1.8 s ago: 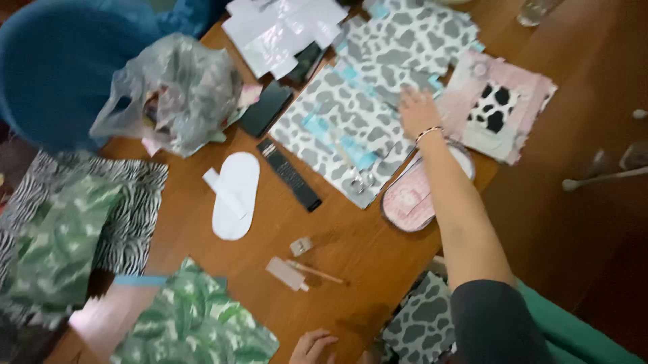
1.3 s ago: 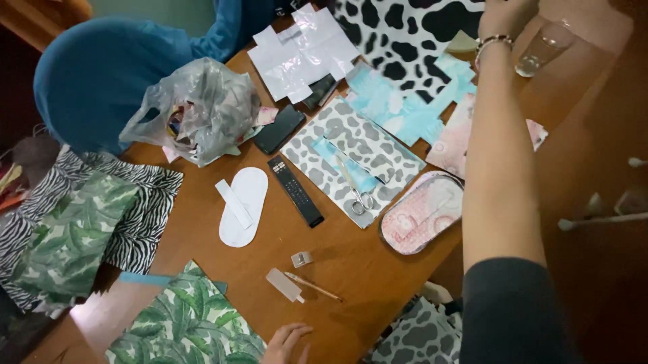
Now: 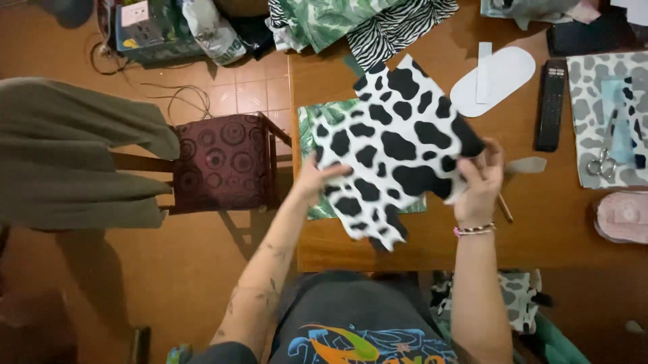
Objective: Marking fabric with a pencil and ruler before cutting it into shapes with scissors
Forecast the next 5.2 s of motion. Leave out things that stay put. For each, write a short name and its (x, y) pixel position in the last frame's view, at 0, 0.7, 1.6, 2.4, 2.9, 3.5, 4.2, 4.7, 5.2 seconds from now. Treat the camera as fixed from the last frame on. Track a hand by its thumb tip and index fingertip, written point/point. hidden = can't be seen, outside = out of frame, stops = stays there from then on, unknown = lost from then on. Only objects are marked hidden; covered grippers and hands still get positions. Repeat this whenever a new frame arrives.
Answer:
black and white cow-print fabric cutout: (393, 150) (361, 156) stops
left hand: (352, 171)/(331, 152) (309, 146)/(299, 133) (311, 148)/(303, 135) (309, 148)/(298, 123) (302, 156)/(294, 136) (344, 182)/(339, 162) stops
right hand: (456, 159)/(480, 142) (414, 180)/(420, 180) (406, 183)/(422, 181) (406, 182)/(424, 181) (405, 181)/(423, 180) (409, 180)/(423, 180) (410, 180)/(423, 179) (407, 183)/(429, 177) (409, 187)/(426, 184)

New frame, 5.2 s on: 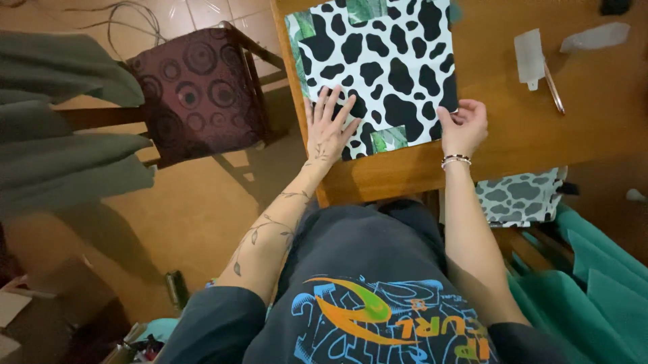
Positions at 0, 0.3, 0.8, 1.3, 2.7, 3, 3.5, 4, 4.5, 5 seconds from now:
left hand: (360, 117)/(355, 95) (360, 115)/(355, 95) (359, 116)/(356, 96) (359, 117)/(356, 95) (331, 42)/(323, 19) (335, 44)/(325, 19) stops
right hand: (440, 110)/(462, 103) (438, 111)/(457, 104) (438, 111)/(458, 104) (406, 99)/(417, 81) (381, 49)/(394, 24) (438, 74)/(466, 61) (445, 81)/(455, 77) (445, 78)/(455, 80) (441, 77)/(462, 64) (451, 97)/(445, 92)

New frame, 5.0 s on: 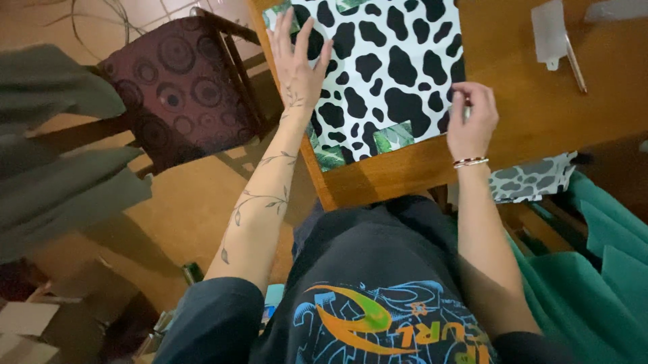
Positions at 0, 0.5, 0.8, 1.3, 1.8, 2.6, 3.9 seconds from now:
green leaf-print fabric square: (349, 4) (349, 4) outside outside outside stops
left hand: (329, 38)/(312, 18) (410, 87)/(419, 58) (424, 81)/(432, 44) (423, 79)/(419, 37) (391, 79)/(378, 36) (331, 145)/(325, 73) (403, 96)/(405, 54)
right hand: (460, 93)/(454, 88) (483, 109)/(482, 104) (466, 108)/(467, 100) (414, 41)/(417, 18) (403, 54)/(413, 13) (389, 73)/(413, 16) (402, 71)/(420, 15)

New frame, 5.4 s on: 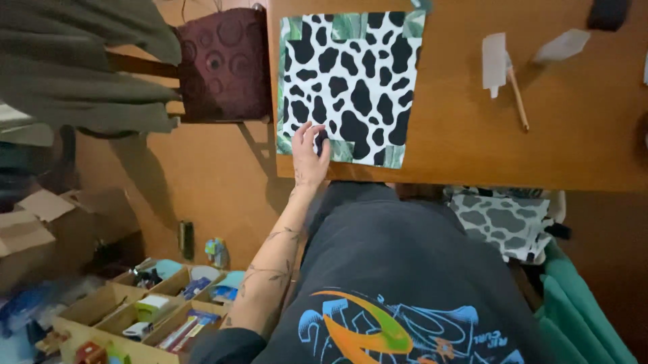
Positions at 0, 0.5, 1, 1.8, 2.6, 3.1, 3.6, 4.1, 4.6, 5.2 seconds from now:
orange pen with clear cap: (517, 96) (517, 96) (517, 96) (516, 88) (435, 74) (418, 77) (422, 74) (428, 75) (433, 77) (456, 22)
left hand: (328, 144)/(324, 130) (330, 153)/(328, 141) (330, 155)/(329, 144) (374, 105)/(380, 100) (394, 62)/(408, 44) (400, 69)/(413, 54) (401, 71)/(415, 52) (403, 73)/(418, 49) (404, 72)/(421, 47) (404, 71)/(420, 43)

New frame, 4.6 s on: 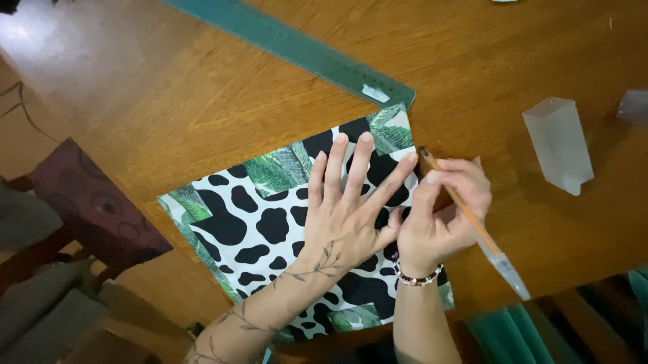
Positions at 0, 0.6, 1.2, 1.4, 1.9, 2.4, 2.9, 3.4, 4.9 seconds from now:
orange pen with clear cap: (474, 223) (474, 121) (477, 130) (477, 133) (476, 155) (476, 145) (412, 163) (382, 173) (370, 163)
left hand: (401, 201)/(413, 155) (400, 201)/(409, 152) (402, 202)/(408, 155) (404, 203)/(407, 155) (401, 202)/(403, 157) (401, 205)/(404, 159) (393, 240)/(373, 190) (370, 227)/(354, 185) (371, 229)/(360, 182)
right hand: (438, 176)/(441, 180) (397, 114)/(405, 115) (396, 119)/(399, 125) (398, 125)/(399, 132) (394, 144)/(399, 148) (403, 146)/(408, 149) (388, 155)/(395, 144) (330, 173)/(334, 175) (327, 143)/(327, 144)

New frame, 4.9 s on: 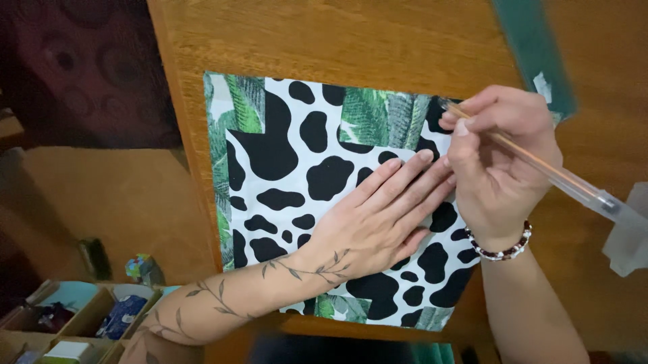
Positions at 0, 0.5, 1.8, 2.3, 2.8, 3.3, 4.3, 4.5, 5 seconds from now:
orange pen with clear cap: (537, 165) (530, 187) (454, 210) (430, 203) (439, 151) (438, 135) (433, 149) (433, 160) (438, 175)
left hand: (433, 231)/(454, 177) (431, 227)/(436, 176) (418, 229)/(387, 162) (422, 232)/(386, 163) (417, 236)/(378, 159) (342, 145)/(313, 109) (356, 151)/(321, 91) (355, 156)/(323, 96) (348, 159)/(326, 98)
right hand: (464, 118)/(471, 119) (444, 156)/(452, 167) (379, 162)/(388, 171) (357, 163)/(366, 169) (385, 140)/(395, 146) (372, 110)/(380, 113) (366, 126)/(376, 136) (364, 133)/(368, 144) (364, 149)/(369, 159)

